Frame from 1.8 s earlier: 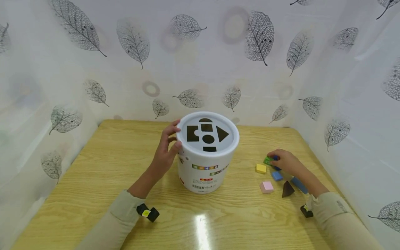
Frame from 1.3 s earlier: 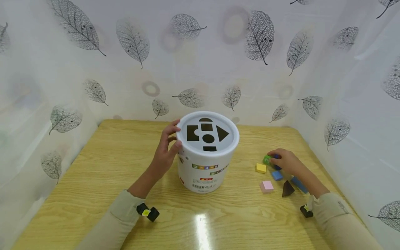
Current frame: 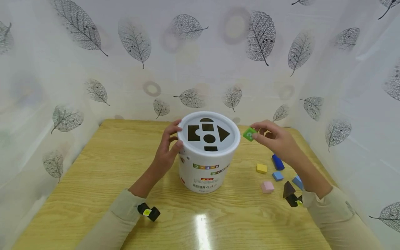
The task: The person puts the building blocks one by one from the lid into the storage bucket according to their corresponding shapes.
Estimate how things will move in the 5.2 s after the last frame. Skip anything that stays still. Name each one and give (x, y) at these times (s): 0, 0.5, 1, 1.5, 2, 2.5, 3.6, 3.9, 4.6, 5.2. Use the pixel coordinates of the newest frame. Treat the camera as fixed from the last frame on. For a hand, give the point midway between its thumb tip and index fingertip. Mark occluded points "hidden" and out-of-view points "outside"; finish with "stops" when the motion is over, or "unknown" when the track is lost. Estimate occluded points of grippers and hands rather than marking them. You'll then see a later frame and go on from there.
green square block: (249, 134) (223, 136) (213, 144) (209, 146) hidden hidden hidden hidden hidden hidden
dark blue cylinder block: (277, 162) (277, 162) (277, 162) (277, 162) (277, 162) (277, 162) (277, 162) (279, 162) (277, 162) (267, 151)
right hand: (252, 133) (225, 134) (214, 143) (210, 145) (217, 142) (254, 139) (277, 152) (275, 154) (271, 154) (263, 145)

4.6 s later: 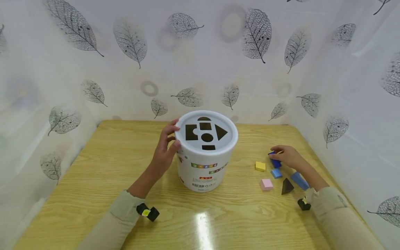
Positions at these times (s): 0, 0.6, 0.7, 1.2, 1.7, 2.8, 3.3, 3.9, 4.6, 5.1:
dark blue cylinder block: (274, 160) (263, 149) (261, 146) (252, 138) (245, 121) (210, 130) (209, 134) hidden hidden hidden
right hand: (270, 152) (261, 143) (260, 141) (253, 132) (246, 115) (208, 125) (207, 132) (207, 135) (247, 132) (259, 147)

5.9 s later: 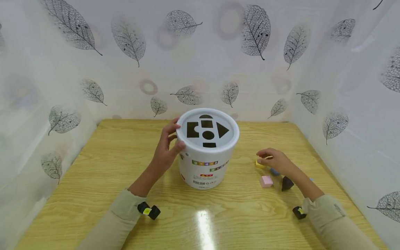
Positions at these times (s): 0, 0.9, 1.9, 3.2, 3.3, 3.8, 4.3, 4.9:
yellow block: (259, 163) (260, 162) (258, 159) (261, 144) (260, 140) (245, 122) (229, 116) (223, 116)
right hand: (258, 158) (258, 161) (257, 159) (258, 144) (258, 140) (243, 122) (230, 114) (224, 115)

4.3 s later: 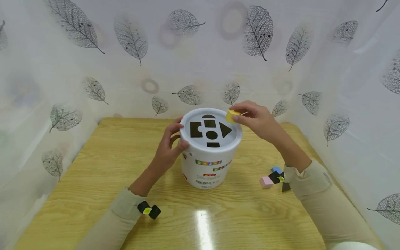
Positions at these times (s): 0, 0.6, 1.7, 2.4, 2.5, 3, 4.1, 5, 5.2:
yellow block: (232, 116) (226, 116) (230, 111) (221, 115) (220, 115) (218, 115) (205, 117) hidden hidden
right hand: (231, 114) (225, 115) (224, 115) (222, 113) (221, 113) (218, 113) (206, 115) (248, 121) (256, 130)

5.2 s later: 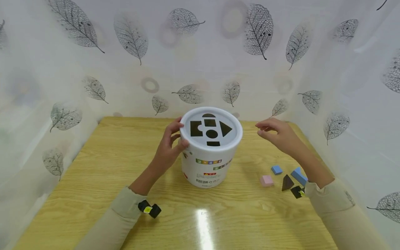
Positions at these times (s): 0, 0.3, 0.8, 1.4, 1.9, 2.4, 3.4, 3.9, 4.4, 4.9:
light blue square block: (276, 169) (276, 169) (276, 169) (276, 169) (276, 169) (275, 168) (264, 158) (258, 142) (242, 133) (219, 136)
right hand: (257, 129) (266, 143) (274, 161) (275, 169) (274, 168) (272, 167) (262, 155) (258, 141) (243, 133) (219, 135)

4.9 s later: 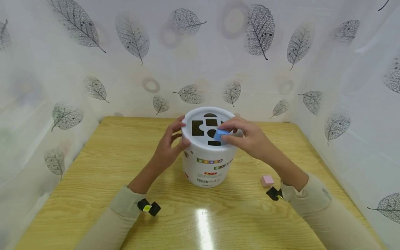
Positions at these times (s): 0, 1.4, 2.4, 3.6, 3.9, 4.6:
light blue arch block: (304, 181) (304, 181) (304, 181) (305, 179) (305, 178) (296, 170)
right hand: (221, 135) (238, 132) (295, 161) (306, 177) (305, 177) (296, 168)

